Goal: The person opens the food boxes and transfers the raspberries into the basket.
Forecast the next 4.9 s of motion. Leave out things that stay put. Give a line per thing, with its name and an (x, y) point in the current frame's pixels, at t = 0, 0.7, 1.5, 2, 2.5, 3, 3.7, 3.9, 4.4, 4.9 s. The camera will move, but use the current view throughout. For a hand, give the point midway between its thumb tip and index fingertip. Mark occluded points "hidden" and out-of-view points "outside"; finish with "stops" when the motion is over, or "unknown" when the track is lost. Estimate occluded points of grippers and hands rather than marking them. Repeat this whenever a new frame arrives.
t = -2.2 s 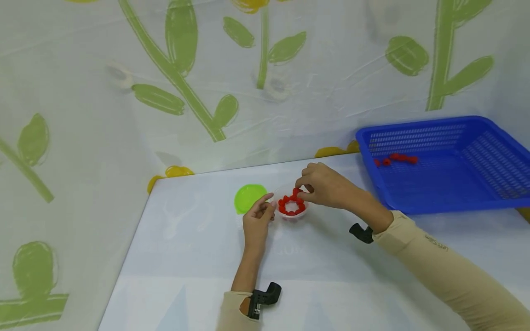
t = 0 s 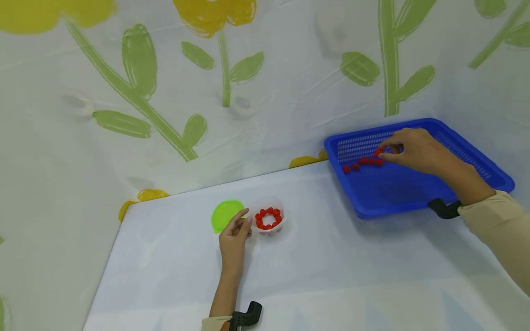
red raspberry: (378, 153) (392, 145) (392, 144) (385, 151) (385, 155) (385, 157) (386, 162) stops
right hand: (381, 156) (397, 146) (392, 145) (388, 152) (388, 157) (388, 159) (384, 155) (380, 152) (359, 155) (331, 170)

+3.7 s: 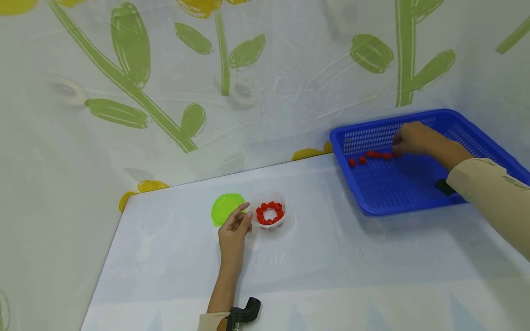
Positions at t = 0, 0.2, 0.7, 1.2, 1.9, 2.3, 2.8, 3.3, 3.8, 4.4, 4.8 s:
right hand: (395, 149) (391, 146) (368, 149) (336, 165) (306, 188) (289, 199) (278, 206) (273, 208) (273, 208) (273, 208) (278, 204)

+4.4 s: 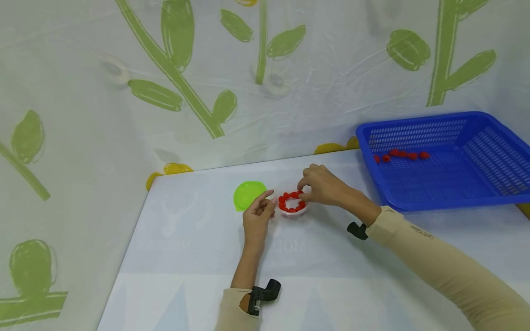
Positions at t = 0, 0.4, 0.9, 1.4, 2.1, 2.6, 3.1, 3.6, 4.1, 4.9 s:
red raspberry: (300, 194) (304, 190) (317, 184) (333, 177) (364, 164) (389, 158) (413, 153) (432, 147) (446, 142) (450, 131)
right hand: (297, 197) (304, 194) (319, 188) (336, 180) (367, 168) (393, 162) (416, 156) (436, 149) (450, 142) (454, 129)

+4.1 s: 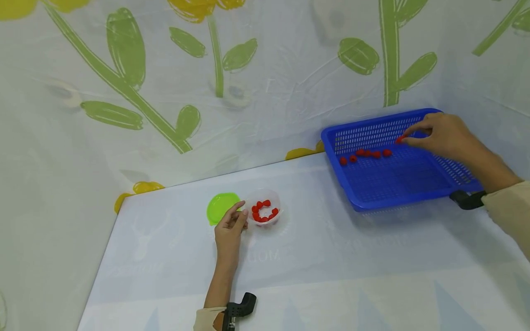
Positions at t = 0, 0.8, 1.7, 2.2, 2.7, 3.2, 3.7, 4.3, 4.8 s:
red raspberry: (399, 141) (403, 129) (395, 141) (395, 147) stops
right hand: (404, 140) (407, 127) (399, 140) (400, 145) (400, 146) (402, 142) (387, 138) (360, 142) (332, 154)

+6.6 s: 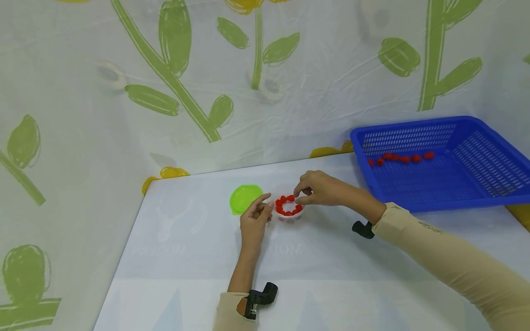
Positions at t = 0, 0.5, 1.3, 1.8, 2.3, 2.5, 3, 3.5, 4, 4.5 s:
red raspberry: (288, 213) (288, 213) (287, 212) (288, 207) (294, 197) (300, 196) (320, 189) (341, 180) (362, 169) (376, 163)
right hand: (294, 202) (288, 210) (287, 217) (286, 211) (295, 201) (302, 199) (323, 192) (344, 184) (367, 174) (384, 166)

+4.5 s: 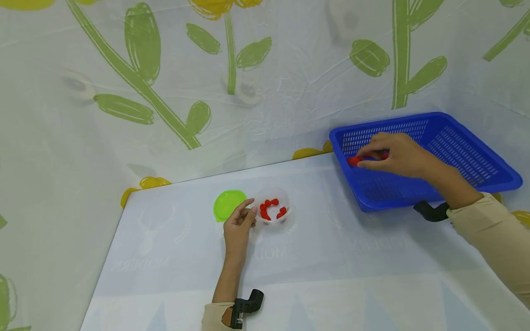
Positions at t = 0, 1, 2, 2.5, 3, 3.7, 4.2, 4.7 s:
right hand: (360, 165) (365, 172) (359, 174) (358, 173) (356, 173) (356, 170) (345, 173) (320, 178)

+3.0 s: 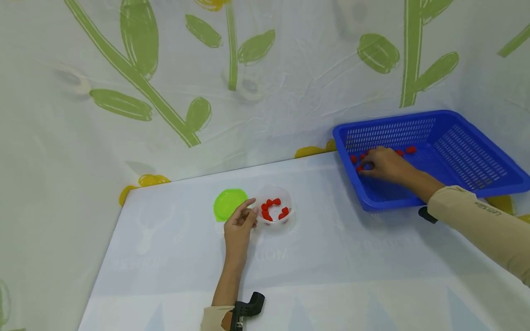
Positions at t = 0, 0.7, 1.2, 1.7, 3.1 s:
right hand: (361, 172) (361, 170) (350, 174) (325, 179) (280, 207)

